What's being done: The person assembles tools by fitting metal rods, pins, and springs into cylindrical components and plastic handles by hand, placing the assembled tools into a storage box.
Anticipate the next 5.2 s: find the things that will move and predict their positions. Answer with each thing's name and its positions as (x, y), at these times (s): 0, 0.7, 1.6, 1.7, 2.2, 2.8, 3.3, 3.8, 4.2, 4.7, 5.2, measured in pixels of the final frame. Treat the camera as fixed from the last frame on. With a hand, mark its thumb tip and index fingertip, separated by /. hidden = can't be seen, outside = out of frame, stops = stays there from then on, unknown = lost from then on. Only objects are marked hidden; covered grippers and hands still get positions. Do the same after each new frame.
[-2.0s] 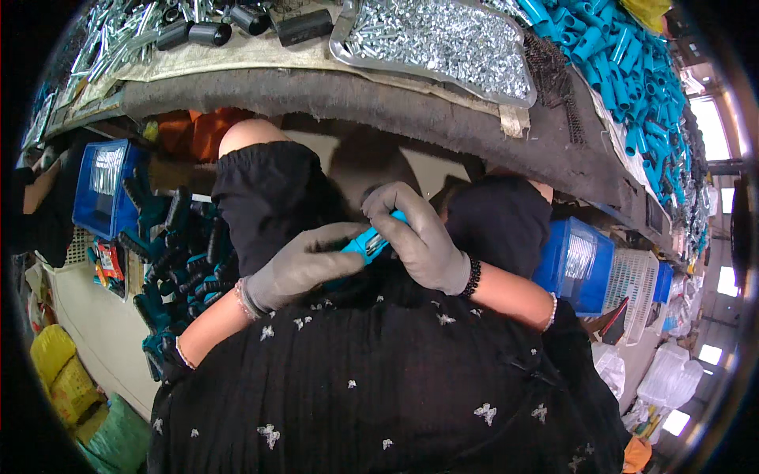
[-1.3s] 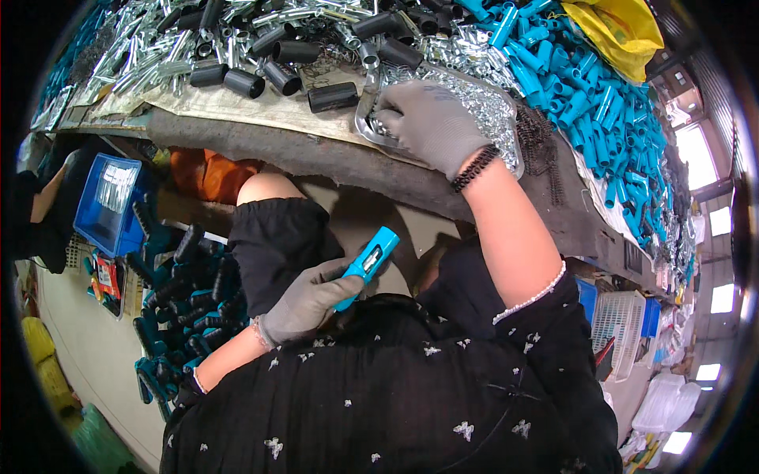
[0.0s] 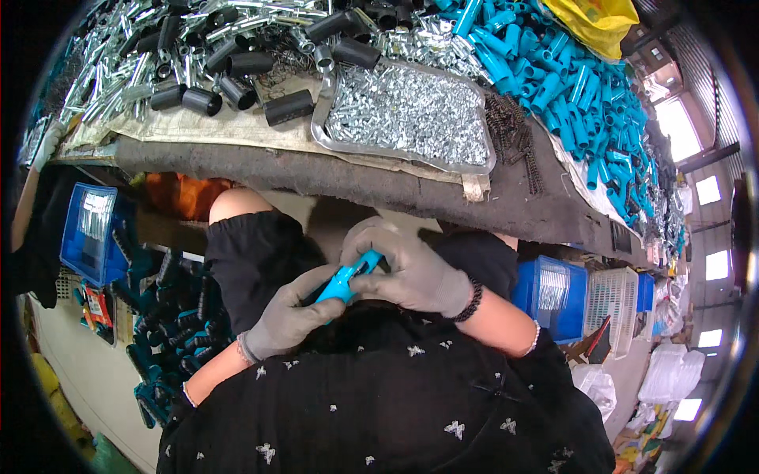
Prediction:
teal tube with metal barrel: (345, 282) (314, 223) (333, 251) (329, 245) (306, 250) (308, 248) (319, 261) (256, 231) (214, 229) (316, 280) (407, 271)
black plastic sleeve: (288, 108) (288, 108) (288, 108) (288, 108) (288, 108) (288, 108) (288, 108) (288, 108) (314, 161) (358, 248) (407, 273)
small silver pin: hidden hidden hidden hidden hidden (327, 240) (336, 262) hidden hidden hidden hidden
left hand: (339, 304)/(344, 270) (323, 244)/(324, 210) (337, 276)/(331, 230) (328, 266)/(328, 236) (294, 236)/(314, 234) (281, 217)/(320, 266) (288, 236)/(349, 235) (230, 223)/(274, 208) (189, 218)/(220, 210) (310, 290)/(321, 287) (407, 293)/(408, 271)
right hand: (354, 289)/(350, 259) (422, 113)/(422, 103) (337, 263)/(335, 258) (335, 255)/(338, 255) (408, 117)/(407, 113) (344, 248)/(340, 238) (333, 267)/(345, 249) (296, 285)/(304, 289) (257, 150)/(250, 117) (381, 256)/(362, 216) (424, 282)/(436, 243)

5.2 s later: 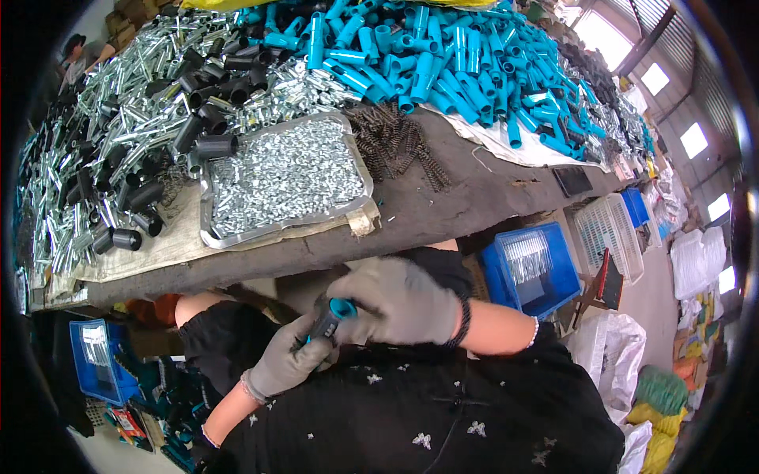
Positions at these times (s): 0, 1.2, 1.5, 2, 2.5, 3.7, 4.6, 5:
teal tube with metal barrel: (330, 324) (340, 333) (338, 316) (278, 337) (243, 335) (296, 393) (299, 385) (299, 400)
black plastic sleeve: (326, 327) (344, 331) (339, 315) (279, 333) (244, 331) (316, 376) (321, 362) (321, 385)
teal and black pistol-grip handle: hidden hidden hidden hidden hidden (392, 352) (411, 343) (405, 349)
dark coil spring: hidden (369, 314) (357, 288) (286, 301) (247, 303) hidden hidden hidden
left hand: (329, 346)/(337, 321) (352, 350)/(333, 327) (360, 329)/(337, 321) (303, 348)/(283, 327) (262, 344)/(248, 323) (333, 412)/(323, 366) (323, 381)/(307, 342) (329, 411)/(321, 369)
right hand: (339, 332)/(337, 292) (438, 331)/(433, 284) (494, 257)/(486, 245) (368, 63)/(363, 55) (261, 40)/(284, 24) (391, 346)/(354, 328) (389, 278)/(360, 300) (407, 357)/(372, 355)

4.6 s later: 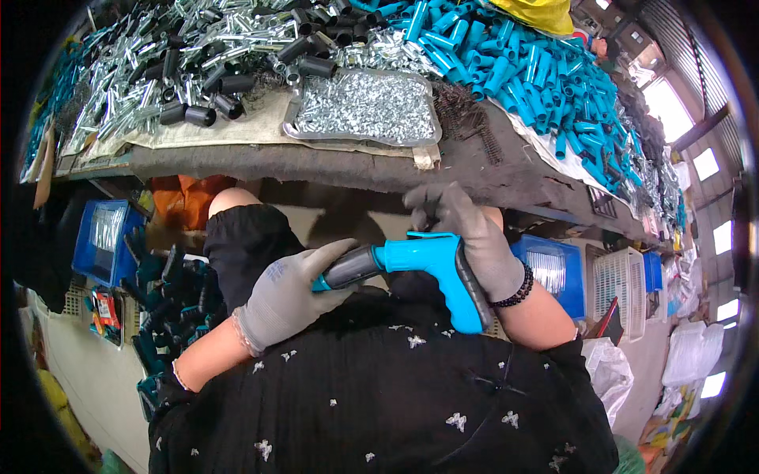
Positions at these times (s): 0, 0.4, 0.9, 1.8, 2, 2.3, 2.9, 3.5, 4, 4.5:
teal tube with metal barrel: (321, 283) (313, 300) (320, 285) (282, 265) (288, 283) (285, 253) (270, 254) (249, 246) (285, 250) (280, 274)
black plastic sleeve: (352, 267) (341, 292) (351, 270) (299, 253) (307, 275) (297, 245) (274, 240) (208, 251) (243, 247) (227, 280)
teal and black pistol-grip handle: (445, 263) (440, 263) (426, 227) (362, 208) (367, 247) (351, 204) (247, 197) (178, 257) (207, 245) (183, 283)
silver metal nozzle tip: hidden hidden hidden hidden hidden hidden hidden hidden (372, 249) (362, 262)
left hand: (345, 288)/(348, 241) (340, 318)/(346, 278) (344, 295)/(344, 248) (326, 282)/(333, 239) (318, 294)/(327, 258) (316, 266)/(322, 238) (301, 256)/(300, 242) (235, 240)/(259, 234) (299, 258)/(318, 240) (310, 268)/(316, 260)
right hand: (449, 187)/(414, 210) (442, 268)/(421, 239) (430, 252)/(450, 190) (447, 232)/(407, 226) (434, 179)/(394, 176) (436, 239)/(391, 222) (379, 78)/(368, 66) (431, 71)/(432, 56) (361, 262)/(368, 239) (362, 263)/(357, 257)

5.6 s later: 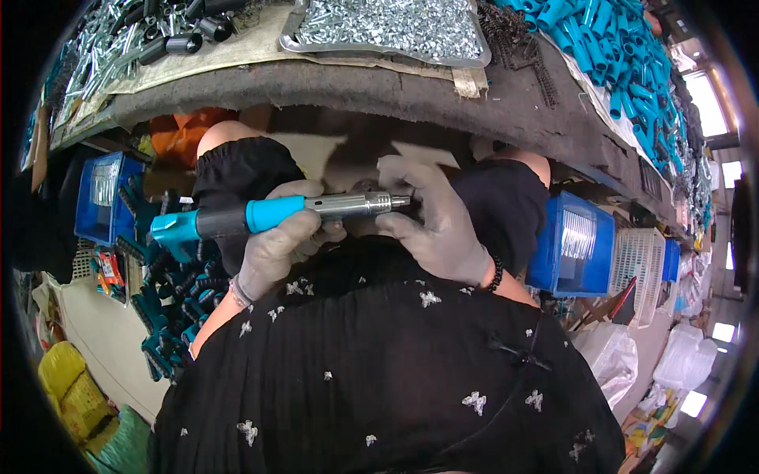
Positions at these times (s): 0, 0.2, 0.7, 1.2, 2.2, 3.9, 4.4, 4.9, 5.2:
teal tube with metal barrel: (281, 212) (281, 212) (284, 212) (297, 189) (390, 172) hidden hidden (392, 180) (338, 205)
black plastic sleeve: (222, 220) (221, 216) (226, 214) (229, 181) (403, 168) hidden hidden (419, 188) (389, 203)
teal and black pistol-grip handle: (173, 231) (176, 221) (178, 219) (168, 178) (439, 169) hidden hidden hidden (479, 201)
silver metal nozzle tip: (390, 203) (390, 207) (388, 209) (405, 209) (366, 180) hidden hidden hidden hidden
left hand: (306, 213)/(315, 185) (304, 215)/(316, 191) (308, 214)/(317, 188) (332, 203)/(339, 180) (351, 142)/(333, 133) (386, 179)/(392, 162) (388, 178)/(396, 163) (376, 203)/(392, 173) (342, 214)/(335, 193)
right hand: (385, 215)/(383, 172) (385, 214)/(381, 181) (388, 211)/(389, 203) (380, 227)/(376, 236) (426, 160)/(426, 167) (378, 196)/(371, 195) (371, 175)/(378, 182) (434, 205)/(438, 194) (490, 243)/(487, 206)

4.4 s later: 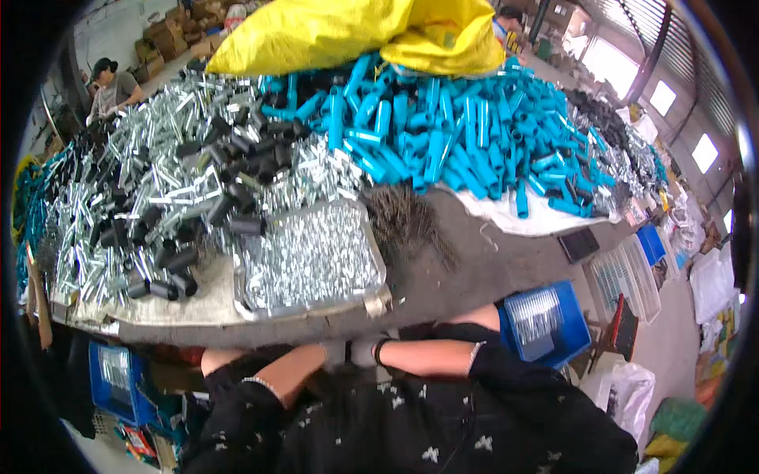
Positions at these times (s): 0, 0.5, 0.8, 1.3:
teal tube with metal barrel: hidden (346, 376) (315, 414) outside
black plastic sleeve: hidden (366, 372) (343, 402) outside
teal and black pistol-grip handle: hidden hidden (386, 384) outside
left hand: (347, 370)/(349, 354) (344, 395)/(347, 367) (323, 414)/(313, 403) outside
right hand: (349, 352)/(358, 354) (379, 381)/(380, 370) (405, 404)/(393, 383) (283, 415)/(260, 402)

